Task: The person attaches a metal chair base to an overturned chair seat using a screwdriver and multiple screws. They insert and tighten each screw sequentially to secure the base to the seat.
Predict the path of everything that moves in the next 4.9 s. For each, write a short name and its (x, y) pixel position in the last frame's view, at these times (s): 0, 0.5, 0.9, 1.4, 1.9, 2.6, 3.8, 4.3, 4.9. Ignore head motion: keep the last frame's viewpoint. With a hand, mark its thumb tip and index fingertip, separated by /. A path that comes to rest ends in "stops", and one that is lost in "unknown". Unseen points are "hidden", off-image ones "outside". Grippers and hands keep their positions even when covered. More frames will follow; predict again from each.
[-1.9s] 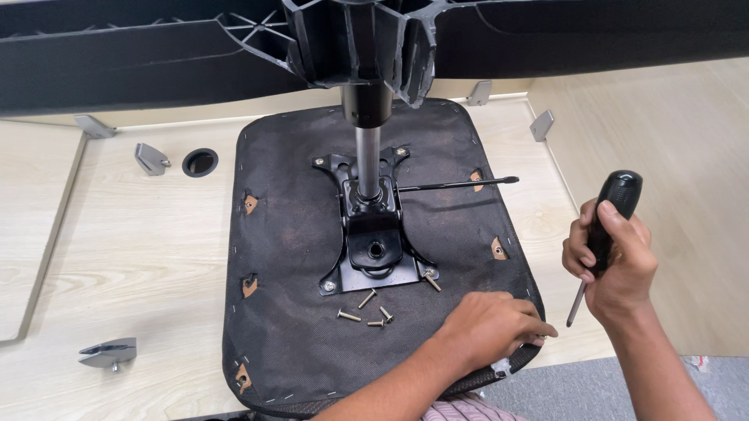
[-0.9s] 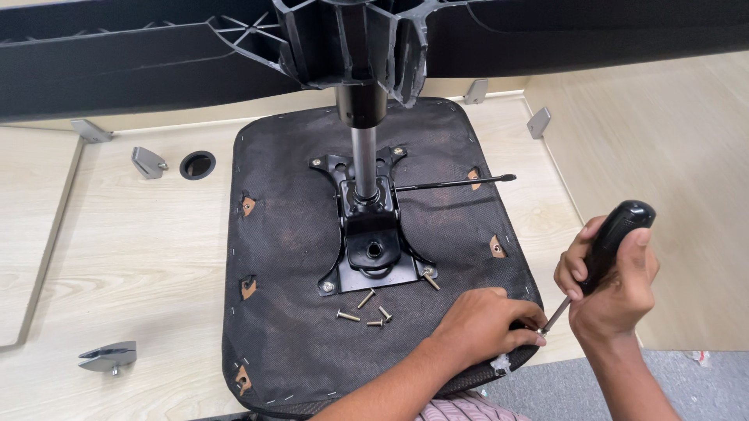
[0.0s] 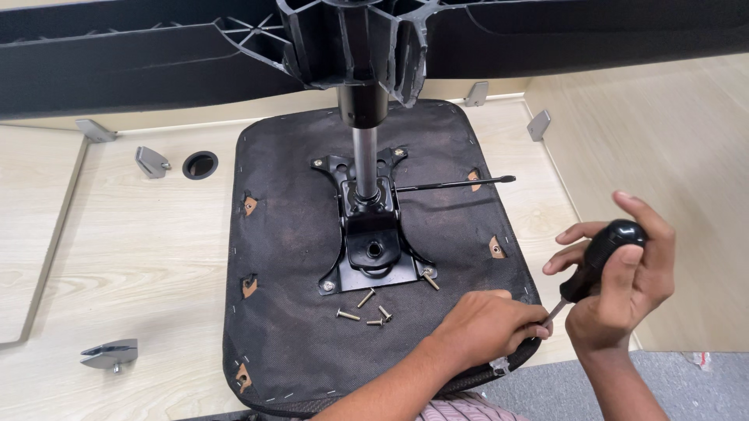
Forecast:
black-handled screwdriver: (588, 275) (591, 281) (598, 284) (599, 281) (606, 289) (593, 279) (607, 294) (599, 282) (613, 300)
left hand: (549, 335)/(541, 329) (548, 353)/(539, 333) (544, 347)/(546, 333) (548, 345)/(544, 331) (549, 346)/(540, 329) (551, 340)/(548, 330) (515, 353)/(510, 286) unknown
right hand: (634, 245)/(621, 202) (611, 238)/(643, 238) (642, 242)/(644, 233) (658, 238)/(653, 231) (654, 229)/(628, 242) (651, 248)/(621, 231) (665, 275)/(652, 246) (651, 247)/(642, 227) (672, 270)/(657, 247)

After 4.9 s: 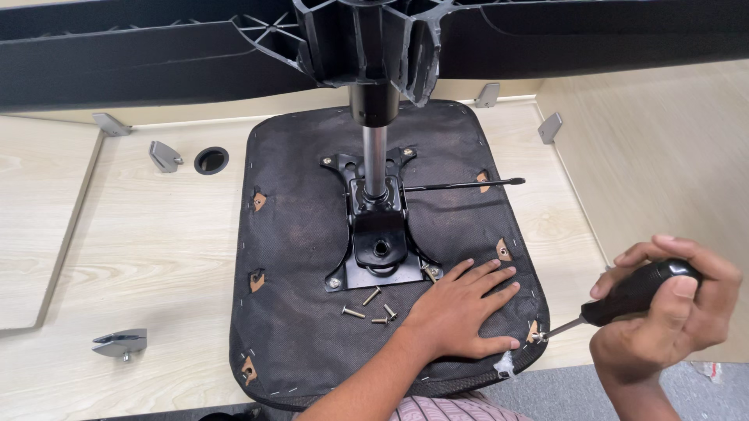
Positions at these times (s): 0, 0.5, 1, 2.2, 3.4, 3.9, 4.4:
black-handled screwdriver: (619, 302) (626, 310) (617, 303) (604, 295) (616, 305) (617, 302) (607, 294)
right hand: (679, 273)/(664, 250) (645, 267)/(691, 265) (646, 272)/(689, 269) (630, 250)/(665, 252) (632, 250)/(672, 254) (634, 256)/(681, 259) (627, 251)/(670, 258)

